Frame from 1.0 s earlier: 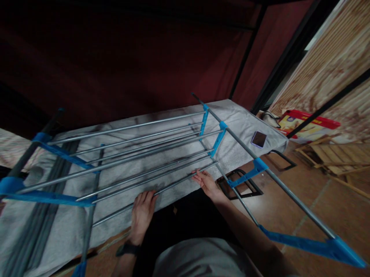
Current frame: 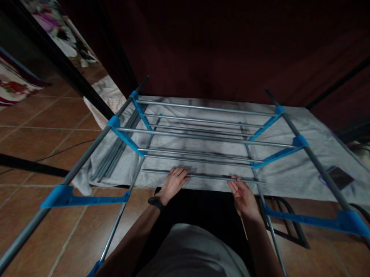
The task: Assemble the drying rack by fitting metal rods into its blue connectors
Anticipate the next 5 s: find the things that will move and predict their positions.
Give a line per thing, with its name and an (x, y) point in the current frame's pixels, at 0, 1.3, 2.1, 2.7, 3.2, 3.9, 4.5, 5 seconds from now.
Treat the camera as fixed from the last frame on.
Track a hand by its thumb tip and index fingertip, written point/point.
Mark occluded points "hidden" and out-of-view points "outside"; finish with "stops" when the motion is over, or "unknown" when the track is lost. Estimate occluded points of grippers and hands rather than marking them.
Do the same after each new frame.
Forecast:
silver metal rod: (199, 176) (194, 174) (202, 170) (206, 167) (205, 166) (207, 158) (200, 152) (196, 149)
left hand: (189, 178)/(190, 174) (183, 177)/(187, 173) (180, 174)/(183, 169) (176, 173)/(176, 169) (176, 175)/(178, 170) (172, 165)/(177, 160) (176, 156)/(178, 147) (178, 151)/(178, 146)
right hand: (238, 181)/(240, 182) (235, 178)/(238, 178) (248, 167)/(246, 171) (259, 163)/(256, 168) (255, 159)/(251, 157) (264, 161)/(264, 159) (274, 162)/(282, 152) (274, 164)/(282, 155)

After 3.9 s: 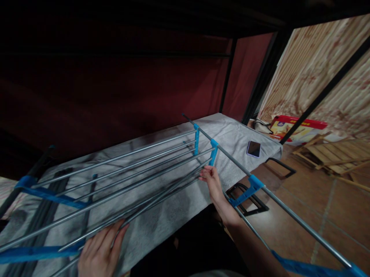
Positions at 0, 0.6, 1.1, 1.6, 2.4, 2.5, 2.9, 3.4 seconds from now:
metal drying rack with blue connectors: (155, 176) (156, 177) (147, 183) (138, 194) (129, 196) (129, 195) (129, 193) hidden
silver metal rod: (159, 200) (150, 197) (144, 198) (143, 203) (144, 201) (143, 201) (134, 203) (130, 207)
left hand: (120, 239)/(127, 226) (121, 223)/(120, 211) (121, 217)/(121, 209) (124, 217)/(124, 210) outside/(17, 269) outside/(22, 263) outside/(37, 253) unknown
right hand: (205, 171)/(206, 168) (213, 166)/(214, 154) (214, 167)/(216, 156) (202, 179)/(209, 162) (169, 192)/(156, 190) (169, 192)/(156, 190) (155, 203)/(138, 202) (44, 258)/(34, 252)

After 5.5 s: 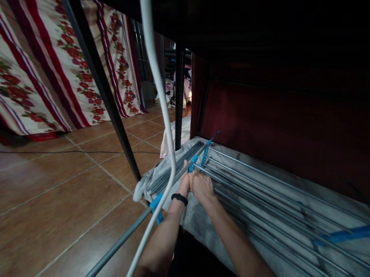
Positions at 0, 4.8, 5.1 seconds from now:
metal drying rack with blue connectors: (243, 196) (260, 201) (264, 200)
silver metal rod: (240, 205) (291, 223) hidden
left hand: (188, 159)/(191, 166) (257, 218)/(278, 213) (309, 235)/(321, 229)
right hand: (191, 174)/(193, 176) outside outside

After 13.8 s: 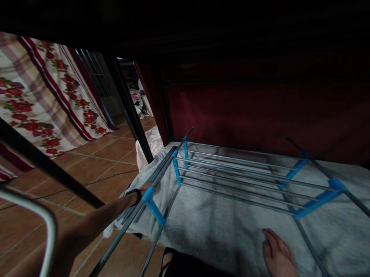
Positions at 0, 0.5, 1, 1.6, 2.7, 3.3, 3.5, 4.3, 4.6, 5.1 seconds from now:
silver metal rod: hidden hidden (218, 115) (233, 197) (230, 235) (229, 236) (227, 235) (237, 235) (244, 236) (232, 252)
right hand: (267, 247)/(262, 233) (268, 245)/(261, 231) (271, 244)/(263, 229) (280, 234)/(275, 224) unknown

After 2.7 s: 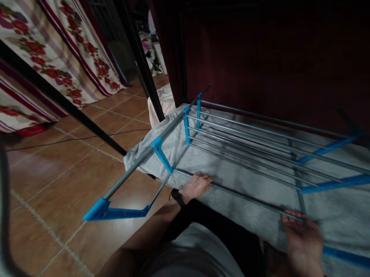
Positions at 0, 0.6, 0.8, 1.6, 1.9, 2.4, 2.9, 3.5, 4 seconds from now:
silver metal rod: (228, 190) (227, 191) (225, 189) (235, 192) (242, 193) (227, 202) (227, 208) (224, 205) (224, 198)
left hand: (213, 187)/(212, 185) (215, 190)/(212, 189) (215, 189)/(214, 188) (214, 189)/(214, 186) (205, 181)/(207, 178) (201, 185)/(205, 184) (197, 186)/(199, 186) (195, 181)/(194, 181) (201, 189)/(202, 185)

